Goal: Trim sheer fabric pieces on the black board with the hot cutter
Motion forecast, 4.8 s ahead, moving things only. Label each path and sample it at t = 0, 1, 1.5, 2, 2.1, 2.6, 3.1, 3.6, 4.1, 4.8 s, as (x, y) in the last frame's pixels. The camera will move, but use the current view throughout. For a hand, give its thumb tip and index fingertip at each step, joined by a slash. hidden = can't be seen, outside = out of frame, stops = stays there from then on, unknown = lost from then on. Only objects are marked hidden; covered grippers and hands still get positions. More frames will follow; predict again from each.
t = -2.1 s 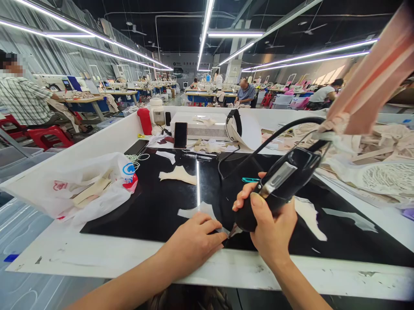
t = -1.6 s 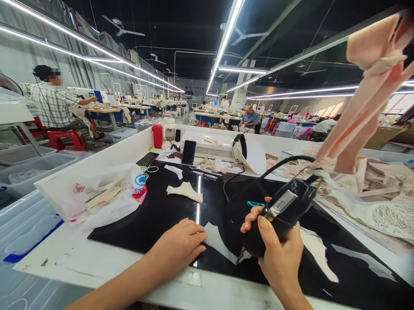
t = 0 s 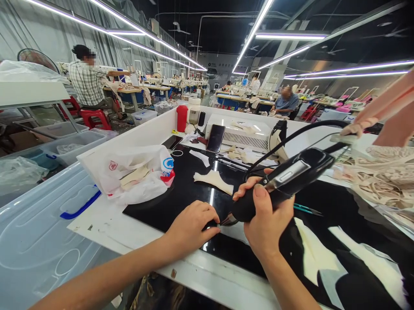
black hot cutter: (283, 183) (284, 190) (299, 191) (314, 193) (328, 193) (333, 199) (342, 201) (327, 191) (323, 192) (321, 199)
sheer fabric piece: (235, 231) (234, 233) (234, 226) (242, 234) (244, 237) (245, 241) (251, 243) stops
left hand: (218, 231)/(218, 225) (211, 219)/(218, 220) (218, 228)/(224, 226) (223, 241)/(225, 239) (224, 245)/(225, 242) (226, 240)/(237, 229) (235, 254)/(250, 232) (239, 258)/(250, 229) (239, 260)/(250, 228) (239, 262)/(254, 230)

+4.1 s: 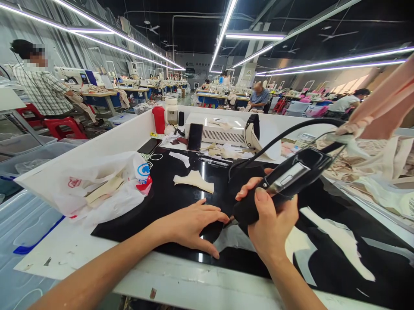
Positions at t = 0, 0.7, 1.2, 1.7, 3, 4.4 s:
black hot cutter: (285, 183) (283, 190) (282, 194) (276, 198) (284, 190) (276, 186)
sheer fabric piece: (234, 238) (233, 239) (231, 240) (227, 242) (218, 224) (208, 226)
left hand: (222, 262)/(232, 225) (222, 263)/(234, 227) (221, 262)/(230, 226) (220, 264)/(233, 221) (199, 209)/(208, 213) (208, 261)/(223, 235)
right hand: (254, 185)/(266, 173) (253, 191)/(264, 176) (252, 199)/(261, 182) (246, 203)/(254, 186) (257, 190)/(268, 179) (247, 189)/(258, 177)

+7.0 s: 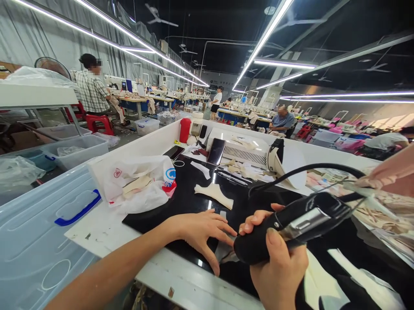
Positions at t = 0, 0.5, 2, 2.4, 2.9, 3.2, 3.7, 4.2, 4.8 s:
black hot cutter: (294, 226) (309, 224) (307, 214) (308, 212) (303, 210) (307, 213) (310, 216) (313, 214) (309, 219)
sheer fabric piece: (224, 246) (236, 237) (234, 241) (235, 243) (234, 243) (236, 243) stops
left hand: (219, 279)/(236, 255) (228, 250)/(230, 240) (225, 253)/(234, 245) (229, 252)/(241, 249) (228, 256)/(238, 252) (228, 256)/(240, 253) (228, 256)/(239, 253) (228, 265)/(241, 256) (229, 269)/(240, 256)
right hand: (265, 222)/(273, 209) (281, 217)/(293, 209) (277, 208)/(291, 201) (278, 210)/(291, 201) (278, 206)/(289, 199) (278, 210)/(291, 202) (279, 210)/(292, 203) (284, 207)/(297, 197) (278, 211)/(289, 202)

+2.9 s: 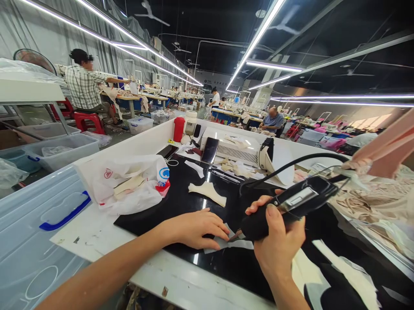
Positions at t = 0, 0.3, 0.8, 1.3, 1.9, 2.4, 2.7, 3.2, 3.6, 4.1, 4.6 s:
black hot cutter: (290, 205) (294, 208) (296, 210) (298, 209) (294, 213) (296, 212) (293, 213) (288, 214) (285, 216) (321, 214) (309, 213)
left hand: (222, 253)/(231, 248) (221, 253)/(232, 249) (221, 253)/(232, 249) (221, 262)/(233, 252) (222, 265)/(233, 252) (222, 267)/(233, 252) (221, 267)/(232, 253) (220, 267)/(230, 254) (220, 267)/(229, 255) (231, 266)/(241, 252) (230, 269)/(241, 257)
right hand: (267, 202)/(278, 195) (268, 206)/(280, 198) (268, 206)/(280, 199) (273, 203)/(285, 193) (267, 207)/(277, 198) (268, 208)/(279, 198) (266, 208)/(276, 198) (262, 211)/(272, 201) (258, 215)/(267, 204) (294, 207)/(304, 200) (282, 207)/(295, 197)

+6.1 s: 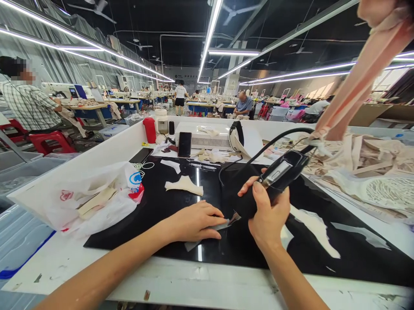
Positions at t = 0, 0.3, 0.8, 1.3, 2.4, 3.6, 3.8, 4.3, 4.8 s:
black hot cutter: (273, 181) (272, 181) (272, 183) (270, 173) (284, 174) stops
sheer fabric piece: (213, 228) (214, 228) (212, 230) (210, 227) (193, 197) (186, 185) (186, 186) (187, 187) (184, 184)
left hand: (223, 240)/(232, 226) (222, 242)/(232, 225) (223, 242)/(230, 226) (204, 221)/(206, 215) (191, 198)/(191, 188) (183, 186)/(181, 182) (182, 184)/(180, 184) (183, 199)/(182, 202) (140, 154)/(151, 140)
right hand: (253, 180)/(262, 178) (253, 182)/(262, 178) (251, 181)/(261, 174) (259, 180)/(260, 173) (198, 191)/(200, 194) (190, 182)/(189, 185) (189, 182)/(188, 182) (228, 241)/(222, 234) unknown

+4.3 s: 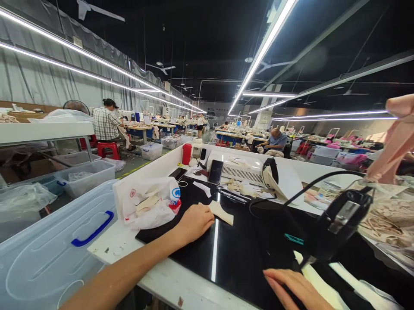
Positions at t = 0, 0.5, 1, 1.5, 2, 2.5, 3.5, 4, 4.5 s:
sheer fabric piece: outside outside outside outside outside outside outside outside (317, 300)
left hand: (214, 221)/(212, 224) (197, 173)/(201, 163) (151, 140)/(182, 139) (196, 207)/(196, 215) (241, 271)/(231, 274) (286, 307)/outside outside outside (308, 301)/(307, 309)

